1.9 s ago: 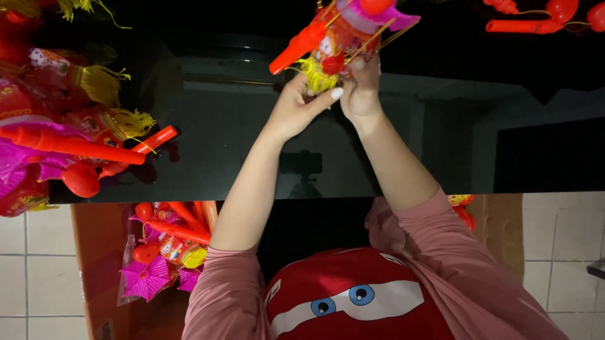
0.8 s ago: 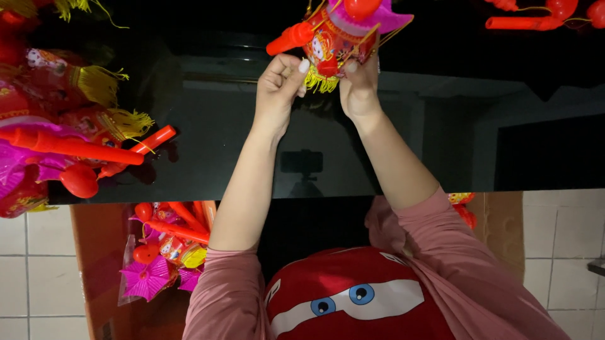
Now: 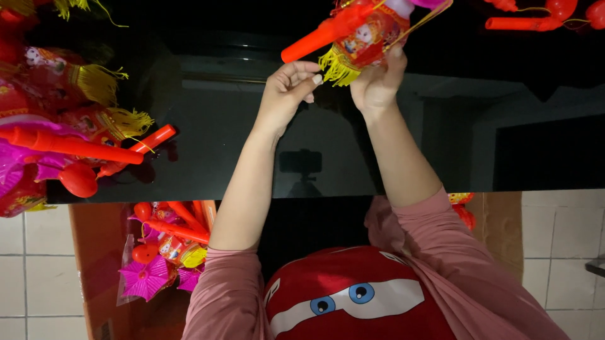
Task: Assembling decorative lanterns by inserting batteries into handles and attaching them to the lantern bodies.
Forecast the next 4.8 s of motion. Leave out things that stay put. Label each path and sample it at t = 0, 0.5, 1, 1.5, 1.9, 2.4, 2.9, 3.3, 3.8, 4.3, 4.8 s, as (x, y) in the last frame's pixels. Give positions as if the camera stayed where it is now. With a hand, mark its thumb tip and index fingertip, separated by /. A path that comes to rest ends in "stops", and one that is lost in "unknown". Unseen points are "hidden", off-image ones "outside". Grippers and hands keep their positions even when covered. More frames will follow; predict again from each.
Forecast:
red lantern with magenta roof and yellow tassel: (367, 33) (366, 36) (378, 36) (363, 50) (368, 53) (334, 49) (288, 55) (261, 48) (243, 45) (251, 45) (256, 44)
red tube lantern handle: (315, 41) (326, 62) (416, 92) (411, 89) (406, 87) (401, 84) (365, 104) (347, 93) (344, 58) (318, 66) (318, 59)
left hand: (319, 79)/(321, 70) (325, 87)/(325, 84) (331, 97)/(324, 60) (330, 86)/(328, 80) (289, 63)/(288, 49) (295, 76)/(289, 54) (301, 88)/(290, 65) (260, 71)/(251, 44) (242, 61)/(231, 37) (256, 61)/(240, 38) (261, 59)/(245, 33)
right hand: (396, 51)/(378, 21) (400, 50)/(367, 13) (428, 43)/(351, 4) (395, 70)/(369, 11) (361, 85)/(369, 30) (316, 79)/(345, 42) (287, 101)/(342, 19) (320, 79)/(336, 25) (384, 82)/(339, 35) (315, 79)/(304, 70) (322, 72)/(305, 69)

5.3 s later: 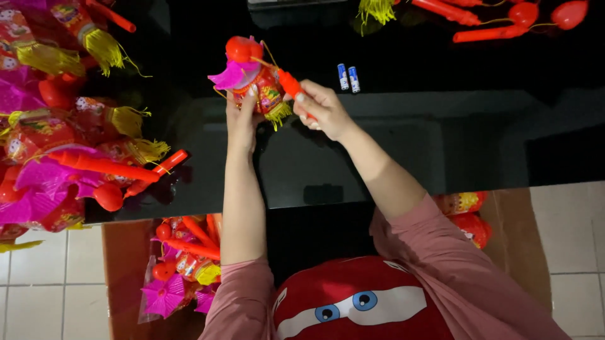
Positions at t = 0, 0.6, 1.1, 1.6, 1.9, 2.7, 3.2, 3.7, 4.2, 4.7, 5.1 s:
red lantern with magenta roof and yellow tassel: (255, 90) (263, 112) (268, 106) (263, 97) (265, 83) (254, 47) (252, 45) (244, 48) (233, 46) (229, 48) (229, 50)
red tube lantern handle: (296, 93) (316, 126) (322, 138) (316, 140) (305, 119) (300, 77) (304, 73) (305, 63) (306, 62) stops
blue and white battery: (342, 76) (342, 76) (342, 76) (342, 76) (342, 76) (335, 59) (315, 68) (304, 80) (292, 83) stops
blue and white battery: (354, 79) (354, 79) (354, 79) (354, 79) (354, 79) (349, 67) (328, 75) (326, 80) (325, 84) stops
left hand: (253, 84)/(247, 77) (266, 113)/(241, 102) (281, 163)/(255, 151) (306, 120)/(310, 112) (308, 95)/(319, 81) (289, 45)/(312, 39) (294, 49)/(304, 36) (281, 44)/(292, 25) (278, 46)/(288, 37) stops
right hand: (298, 96)/(287, 95) (313, 119)/(304, 120) (320, 140)/(315, 113) (322, 136)/(316, 118) (359, 70)/(360, 62) (332, 55)/(345, 44) (329, 61)/(325, 66) (312, 80)/(319, 79) (320, 77)/(322, 64) (326, 71)/(320, 68) (323, 74)/(324, 62)

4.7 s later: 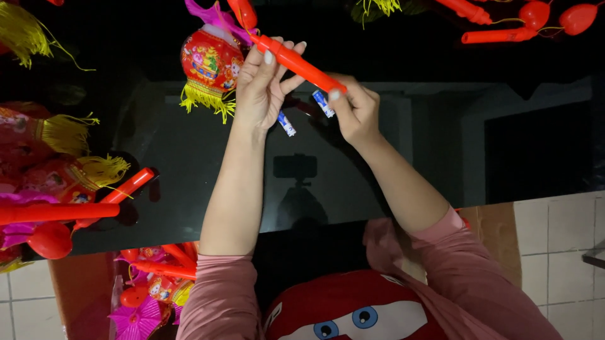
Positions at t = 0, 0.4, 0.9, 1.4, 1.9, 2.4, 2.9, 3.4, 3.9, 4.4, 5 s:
red lantern with magenta roof and yellow tassel: (212, 59) (210, 61) (211, 62) (211, 63) (209, 62) (206, 64) (198, 60) (198, 61) (178, 65) (208, 61) (216, 62)
red tube lantern handle: (310, 73) (312, 74) (311, 79) (310, 76) (312, 72) (304, 71) (314, 69) (292, 63) (270, 67) (308, 90) (315, 97)
blue and white battery: (323, 104) (323, 104) (323, 104) (323, 104) (323, 104) (323, 104) (323, 104) (311, 103) (299, 101) (348, 71) (355, 73)
left hand: (272, 56)/(281, 40) (271, 56)/(279, 41) (274, 57)/(281, 44) (272, 55)/(280, 43) (269, 52)/(276, 41) (268, 50)/(273, 41) (252, 44)/(259, 45) (281, 54)/(275, 52) (256, 46)/(264, 52) (307, 70)/(311, 83) (315, 78)/(313, 92)
right hand: (334, 91)/(324, 83) (330, 96)/(330, 77) (329, 96)/(325, 92) (321, 94)/(332, 86) (328, 87)/(337, 70) (329, 92)/(336, 95) (329, 88)/(333, 65) (297, 112)/(311, 69) (303, 109)/(300, 87) (350, 76)/(378, 51) (356, 76)/(379, 63)

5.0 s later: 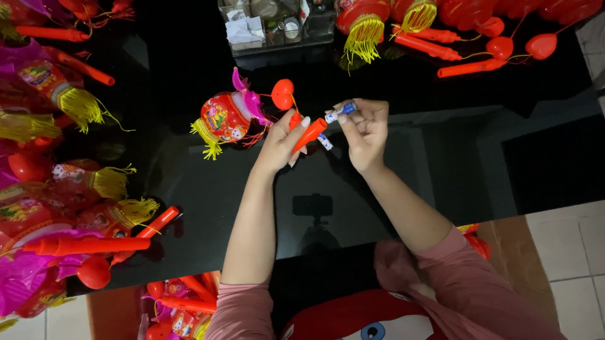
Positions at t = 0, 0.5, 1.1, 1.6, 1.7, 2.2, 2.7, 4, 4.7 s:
red tube lantern handle: (309, 135) (306, 135) (318, 140) (300, 131) (301, 131) (310, 131) (307, 131) (314, 126) (321, 128)
blue and white battery: (324, 142) (324, 142) (324, 142) (320, 138) (320, 140) (340, 104) (322, 119) (304, 115) hidden
blue and white battery: (340, 112) (335, 120) (342, 127) hidden hidden hidden hidden hidden hidden
left hand: (307, 120)/(308, 131) (304, 120)/(306, 131) (315, 132)/(305, 130) (296, 115)/(295, 125) (298, 116)/(296, 126) (308, 120)/(302, 127) (307, 119)/(301, 126) (297, 108)/(297, 99) (309, 118)/(305, 105)
right hand: (341, 115)/(357, 103) (336, 121)/(352, 105) (328, 134)/(331, 120) (310, 148)/(316, 130) (314, 144)/(313, 134) (353, 102)/(353, 92) (327, 122)/(325, 112) (317, 131)/(314, 117) (317, 131)/(316, 122)

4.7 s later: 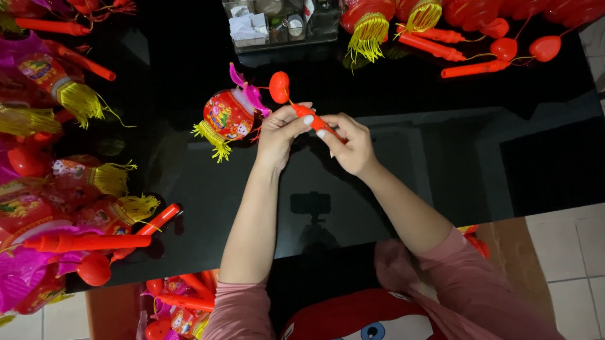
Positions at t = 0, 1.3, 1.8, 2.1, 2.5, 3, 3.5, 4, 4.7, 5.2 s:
red tube lantern handle: (324, 128) (327, 142) (324, 132) (325, 127) (328, 140) (327, 146) (325, 149) (326, 147) (319, 132) (318, 130)
left hand: (313, 118)/(309, 105) (308, 120)/(304, 104) (308, 119)/(304, 104) (310, 119)/(304, 106) (310, 120)/(305, 105) (313, 134)/(312, 114) (310, 136)/(314, 112) (308, 124)/(307, 107) (313, 122)/(314, 112) (315, 124)/(319, 114)
right hand: (321, 131)/(320, 122) (323, 128)/(310, 125) (323, 129)/(325, 128) (317, 133)/(323, 116) (327, 124)/(314, 131) (326, 128)/(316, 152) (329, 130)/(316, 163) (321, 129)/(312, 137) (316, 136)/(310, 140) (319, 132)/(312, 145)

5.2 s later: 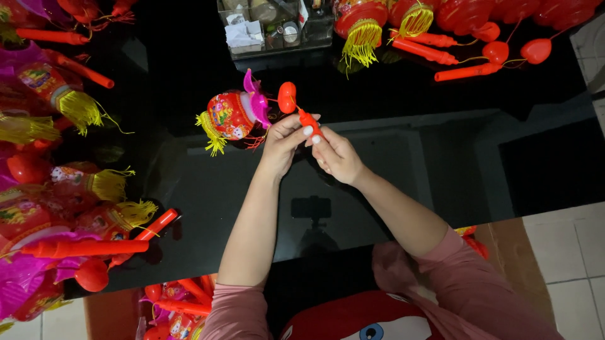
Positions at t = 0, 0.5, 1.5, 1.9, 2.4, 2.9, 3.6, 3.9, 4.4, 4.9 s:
red lantern with magenta roof and yellow tassel: (232, 114) (232, 115) (232, 116) (233, 116) (225, 116) (214, 118) stops
red tube lantern handle: (315, 133) (315, 132) (316, 132) (317, 135) (307, 133) (309, 119) (313, 118) (316, 121) (314, 121) (310, 125)
left hand: (312, 128)/(316, 117) (314, 129)/(317, 120) (316, 128)/(320, 120) (317, 134)/(319, 124) (282, 124)/(289, 110) (282, 113)/(288, 101) (278, 110)/(284, 99) (279, 113)/(287, 102) (275, 110)/(286, 100) (274, 109)/(288, 101)
right hand: (316, 135)/(310, 148) (316, 136)/(311, 148) (315, 134)/(315, 152) (317, 139)/(314, 152) (321, 135)/(322, 152) (334, 117)/(334, 140) (331, 124)/(333, 129) (333, 128)/(333, 125) (327, 134)/(332, 122) (320, 137)/(321, 125)

